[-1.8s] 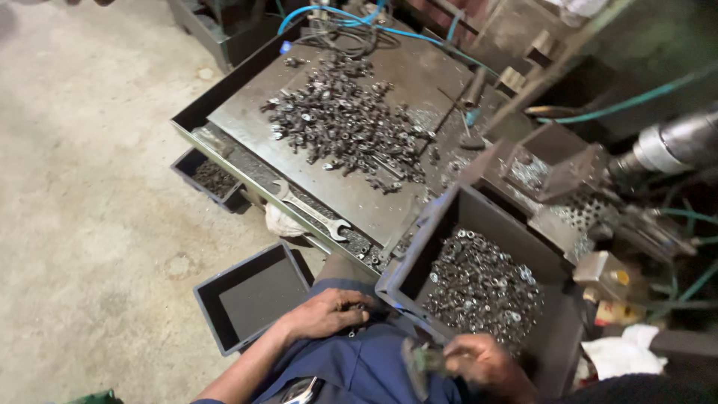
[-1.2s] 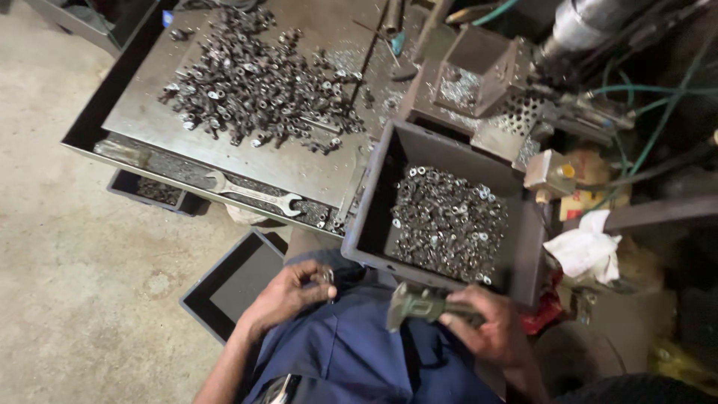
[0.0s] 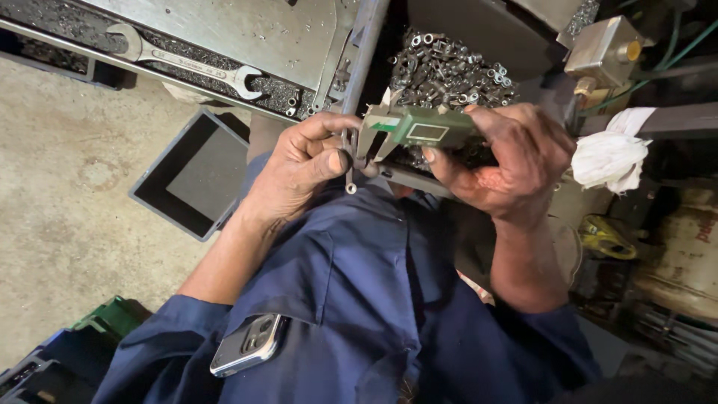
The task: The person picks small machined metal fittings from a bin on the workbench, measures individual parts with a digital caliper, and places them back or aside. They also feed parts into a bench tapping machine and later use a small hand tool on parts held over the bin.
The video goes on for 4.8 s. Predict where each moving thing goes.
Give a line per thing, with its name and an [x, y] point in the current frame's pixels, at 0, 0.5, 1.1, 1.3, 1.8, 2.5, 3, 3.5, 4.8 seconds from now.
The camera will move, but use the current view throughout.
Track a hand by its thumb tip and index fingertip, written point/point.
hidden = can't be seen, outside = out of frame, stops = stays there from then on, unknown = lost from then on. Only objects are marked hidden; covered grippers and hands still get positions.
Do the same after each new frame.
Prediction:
green digital caliper: [430, 131] [407, 117] [375, 108] [360, 106] [328, 101] [314, 104] [316, 108] [397, 100] [497, 145]
small forked metal fitting: [350, 163] [337, 154] [326, 154] [319, 154] [298, 155] [286, 159] [285, 163] [315, 152] outside
left hand: [337, 159]/[361, 126] [321, 145]/[344, 121] [310, 142]/[324, 127] [301, 141]/[313, 132] [281, 141]/[292, 136] [269, 143]/[287, 143] [264, 145]/[287, 146] [320, 154]/[328, 148] outside
right hand: [429, 145]/[473, 114] [405, 145]/[454, 101] [377, 135]/[430, 96] [366, 129]/[415, 93] [342, 127]/[387, 95] [330, 128]/[369, 96] [328, 131]/[370, 100] [395, 123]/[432, 99] [488, 160]/[514, 161]

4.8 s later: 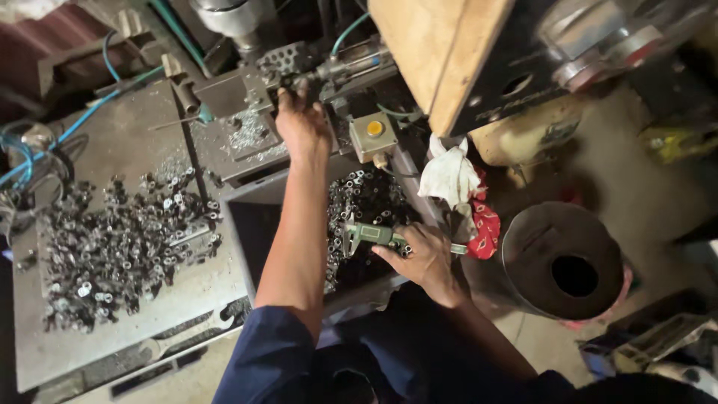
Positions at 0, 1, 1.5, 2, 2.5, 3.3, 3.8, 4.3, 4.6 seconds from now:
green digital caliper: [372, 233] [380, 231] [311, 260] [292, 270] [290, 272] [267, 294] [265, 291] [340, 242] [354, 250]
small forked metal fitting: [298, 90] [278, 207] [276, 311] [268, 324] [277, 324] [270, 333] [267, 336] [183, 353] [157, 388]
left hand: [279, 90]/[286, 80] [250, 207]/[275, 205] [244, 294]/[278, 292] [241, 304]/[274, 308] [253, 301]/[280, 309] [244, 315]/[270, 306] [244, 318]/[271, 314] [169, 350]/[181, 344] [141, 384]/[156, 391]
right hand: [376, 248]/[396, 231] [381, 250]/[404, 231] [314, 270]/[321, 238] [299, 276]/[299, 245] [299, 289]/[307, 249] [278, 307]/[289, 266] [278, 304]/[292, 265] [346, 260]/[369, 248] [358, 265]/[375, 253]

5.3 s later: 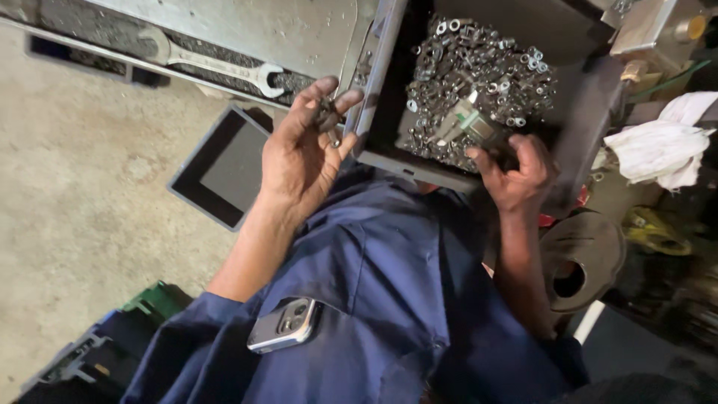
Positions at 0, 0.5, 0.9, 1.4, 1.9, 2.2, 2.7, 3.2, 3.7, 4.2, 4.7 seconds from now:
green digital caliper: [478, 128] [452, 108] [449, 114] [450, 121] [444, 122] [444, 118] [444, 116] [443, 116] [426, 101] [412, 96] [411, 96]
small forked metal fitting: [329, 116] [351, 116] [378, 137] [383, 145] [380, 148] [379, 145] [380, 147] [382, 144] [376, 142] [367, 142] [365, 142]
left hand: [311, 104]/[330, 82] [359, 144]/[359, 88] [390, 157]/[383, 110] [394, 172]/[390, 119] [381, 153]/[384, 121] [373, 146]/[383, 119] [373, 149]/[386, 117] [376, 145]/[384, 118] [367, 141]/[374, 120] [359, 140]/[364, 128] [356, 140]/[362, 125]
right hand: [469, 148]/[506, 142] [446, 130]/[491, 96] [443, 131]/[485, 101] [448, 133]/[484, 99] [445, 135]/[481, 97] [443, 132]/[484, 96] [439, 133]/[482, 99] [439, 138]/[485, 97] [426, 126]/[478, 88] [416, 122]/[461, 85] [413, 123]/[460, 87]

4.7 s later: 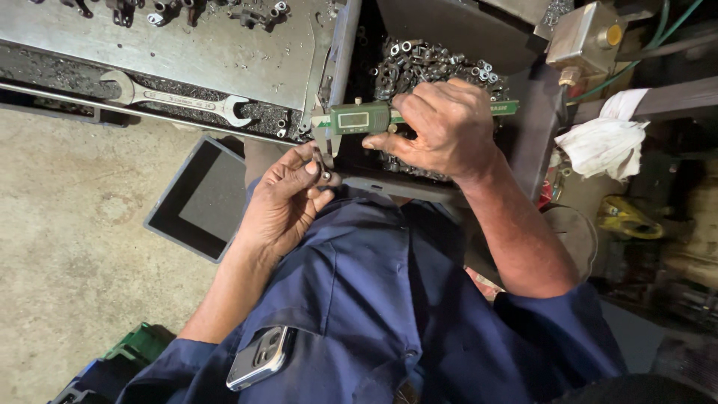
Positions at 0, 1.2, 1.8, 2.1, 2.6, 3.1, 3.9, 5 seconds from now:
green digital caliper: [357, 119] [462, 64] outside outside outside outside outside hidden
small forked metal fitting: [321, 165] [454, 137] [445, 147] [438, 150] hidden hidden hidden [452, 165]
left hand: [311, 165]/[317, 149] [435, 171]/[434, 134] [366, 40]/[372, 26] outside outside outside outside [224, 50]/[224, 16]
right hand: [362, 144]/[402, 107] [468, 106]/[460, 105] [427, 147]/[443, 121] [423, 160]/[436, 140] [419, 158]/[433, 143] [418, 161]/[432, 145] [421, 160]/[432, 144] [442, 168]/[450, 155]

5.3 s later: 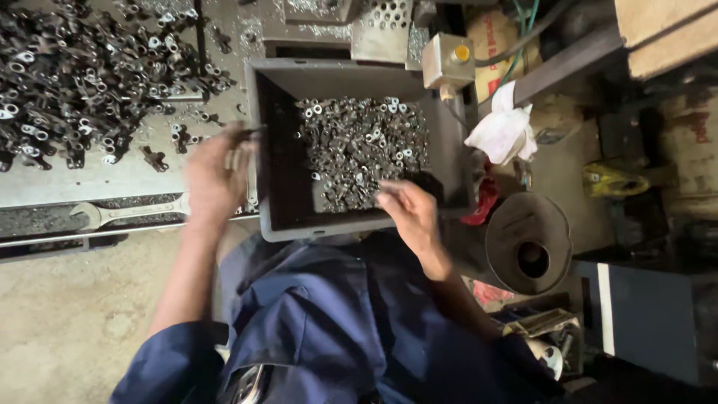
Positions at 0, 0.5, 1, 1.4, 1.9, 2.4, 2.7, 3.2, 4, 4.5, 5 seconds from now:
small forked metal fitting: [383, 189] [390, 165] [384, 150] [389, 31] outside outside outside outside outside outside hidden
small dark metal fitting: [246, 135] [391, 180] hidden hidden hidden hidden hidden hidden [430, 189] [367, 176] hidden
small dark metal fitting: [155, 159] [155, 159] [155, 159] [155, 159] [155, 159] [155, 159] [155, 159] [155, 159] [153, 162] [270, 151] [367, 180]
left hand: [246, 147]/[237, 128] [387, 199]/[391, 159] [317, 199]/[311, 173] [312, 196]/[307, 174] [309, 192]/[304, 175] [309, 193]/[304, 175] [309, 193]/[305, 175] [242, 168]/[228, 150] [164, 161]/[154, 152] [262, 156]/[258, 143] [337, 197]/[337, 176]
right hand: [384, 196]/[381, 182] [398, 168]/[388, 155] [384, 158]/[382, 146] [394, 29]/[394, 27] outside outside outside [440, 55]/[453, 39] [419, 180]/[429, 165] [366, 182]/[367, 164] [393, 164]/[383, 157]

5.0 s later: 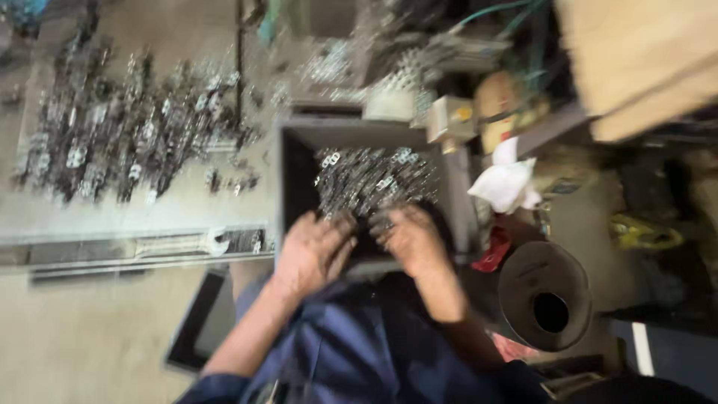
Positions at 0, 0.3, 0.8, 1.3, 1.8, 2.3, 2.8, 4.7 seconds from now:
small dark metal fitting: [376, 227] [481, 208] [493, 206] [489, 195] [491, 198] [490, 194] [484, 198] hidden
left hand: [346, 242]/[346, 222] [170, 264]/[162, 253] [209, 273]/[206, 267] [214, 261]/[210, 254] [203, 281]/[199, 275] [188, 291]/[185, 285] [247, 250]/[242, 240] [285, 238]/[283, 214]
right hand: [401, 212]/[391, 205] [495, 210]/[497, 205] [501, 210]/[515, 204] [497, 208]/[505, 204] [504, 205]/[510, 204] [502, 198]/[509, 198] [494, 201]/[502, 199] [418, 69]/[418, 71]

